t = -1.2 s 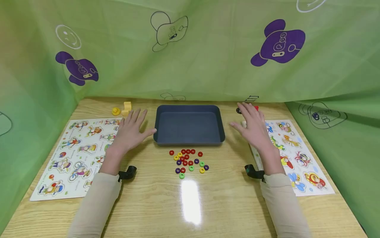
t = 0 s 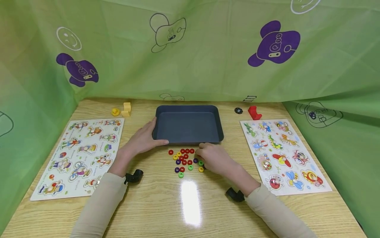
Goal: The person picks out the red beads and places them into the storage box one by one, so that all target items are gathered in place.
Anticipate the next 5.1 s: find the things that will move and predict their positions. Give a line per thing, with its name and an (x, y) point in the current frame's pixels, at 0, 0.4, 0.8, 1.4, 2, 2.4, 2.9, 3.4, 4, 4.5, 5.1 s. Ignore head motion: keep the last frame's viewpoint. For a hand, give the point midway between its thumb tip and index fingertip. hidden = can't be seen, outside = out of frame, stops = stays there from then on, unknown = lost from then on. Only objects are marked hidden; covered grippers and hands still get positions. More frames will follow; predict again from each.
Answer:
red bead: (203, 139) (204, 134) (205, 119) stops
red bead: (192, 151) (192, 151) (192, 151) (192, 151) (192, 151) (191, 151) (191, 148) hidden hidden hidden (199, 117)
right hand: (201, 158) (206, 137) (207, 118) (206, 116) (195, 145) (196, 154) (195, 150) (199, 116) (202, 116) (196, 132) (189, 153)

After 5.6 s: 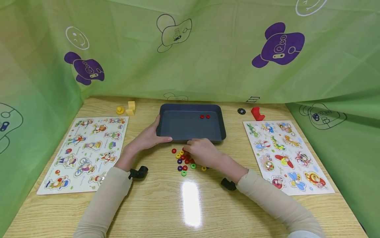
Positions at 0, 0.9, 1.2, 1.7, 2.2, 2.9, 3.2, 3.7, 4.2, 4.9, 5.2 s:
red bead: (191, 137) (193, 116) (195, 116) stops
red bead: (185, 149) (185, 149) (185, 149) (185, 149) (185, 149) (183, 149) (185, 148) (187, 147) (189, 145) (191, 129) (192, 122)
right hand: (191, 152) (196, 116) (199, 114) (199, 117) (190, 144) (189, 153) (188, 153) (190, 156) (192, 148) (194, 115) (196, 115)

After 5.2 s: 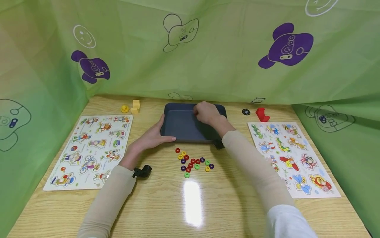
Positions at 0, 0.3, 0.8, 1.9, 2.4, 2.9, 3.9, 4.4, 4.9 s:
red bead: (198, 161) (198, 161) (198, 161) (196, 134) (191, 115) stops
red bead: (193, 161) (193, 161) (193, 161) (193, 161) (193, 161) (193, 161) (193, 161) (191, 161) (189, 127)
right hand: (200, 115) (200, 121) (200, 154) (198, 137) (194, 115) (194, 113) (193, 161) (192, 163) (190, 130)

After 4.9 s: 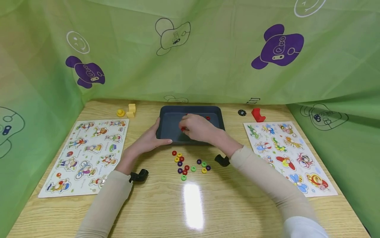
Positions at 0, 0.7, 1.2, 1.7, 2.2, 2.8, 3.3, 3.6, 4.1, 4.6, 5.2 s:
red bead: (183, 129) hidden hidden (183, 118) stops
red bead: (182, 159) (182, 159) (182, 159) (181, 159) (181, 154) (177, 115) (175, 117) stops
right hand: (185, 132) (186, 117) (182, 131) (184, 162) (183, 158) (180, 118) (180, 119) (181, 120) (184, 136) (188, 168) (189, 163)

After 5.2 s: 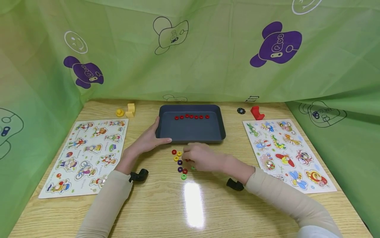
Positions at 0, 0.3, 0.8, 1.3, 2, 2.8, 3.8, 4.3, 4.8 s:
red bead: (187, 160) (196, 131) hidden hidden (211, 118) stops
red bead: (185, 171) (185, 171) (185, 171) (185, 171) (185, 171) (184, 172) (175, 115) (174, 117) (173, 118)
right hand: (189, 162) (198, 135) (212, 117) (214, 118) (194, 154) (186, 176) (177, 119) (175, 116) (177, 125)

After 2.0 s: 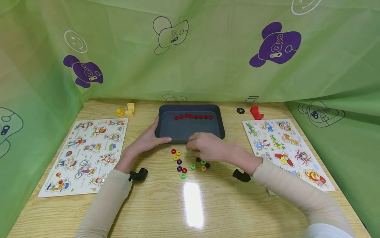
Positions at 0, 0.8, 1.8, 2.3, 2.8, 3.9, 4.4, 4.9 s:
red bead: (184, 171) (183, 171) (174, 115) (174, 116) (173, 118) (173, 118) (173, 118) hidden
red bead: (173, 151) (173, 151) (173, 151) (173, 151) (173, 151) hidden (177, 136) (169, 113)
right hand: (193, 153) (186, 176) (176, 118) (174, 116) (177, 125) (177, 157) (179, 139) (171, 116)

